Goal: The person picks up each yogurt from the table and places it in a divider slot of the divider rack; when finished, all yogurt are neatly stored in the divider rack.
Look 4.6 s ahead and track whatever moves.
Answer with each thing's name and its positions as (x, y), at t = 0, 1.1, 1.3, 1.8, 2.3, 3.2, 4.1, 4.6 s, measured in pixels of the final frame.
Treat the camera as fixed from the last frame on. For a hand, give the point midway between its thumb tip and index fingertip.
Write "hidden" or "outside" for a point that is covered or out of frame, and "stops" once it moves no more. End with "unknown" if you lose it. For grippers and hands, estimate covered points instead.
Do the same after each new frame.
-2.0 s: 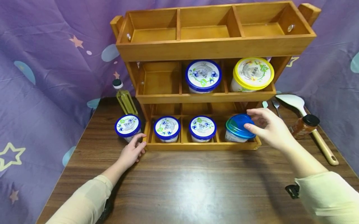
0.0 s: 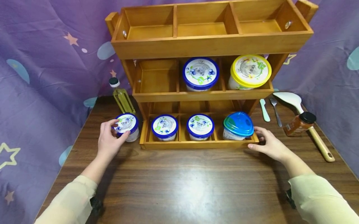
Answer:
yogurt cup with blue-rimmed white lid: (127, 126) (125, 124) (120, 121) (118, 112) (112, 99) (135, 82) (153, 77) (154, 75)
left hand: (130, 127) (128, 123) (125, 120) (121, 112) (115, 101) (137, 85) (156, 79) (157, 76)

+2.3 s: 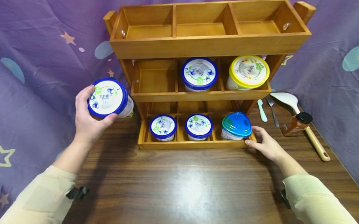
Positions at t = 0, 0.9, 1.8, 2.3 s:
yogurt cup with blue-rimmed white lid: (110, 99) (134, 82) (152, 77) (153, 75)
left hand: (113, 102) (136, 85) (155, 79) (156, 76)

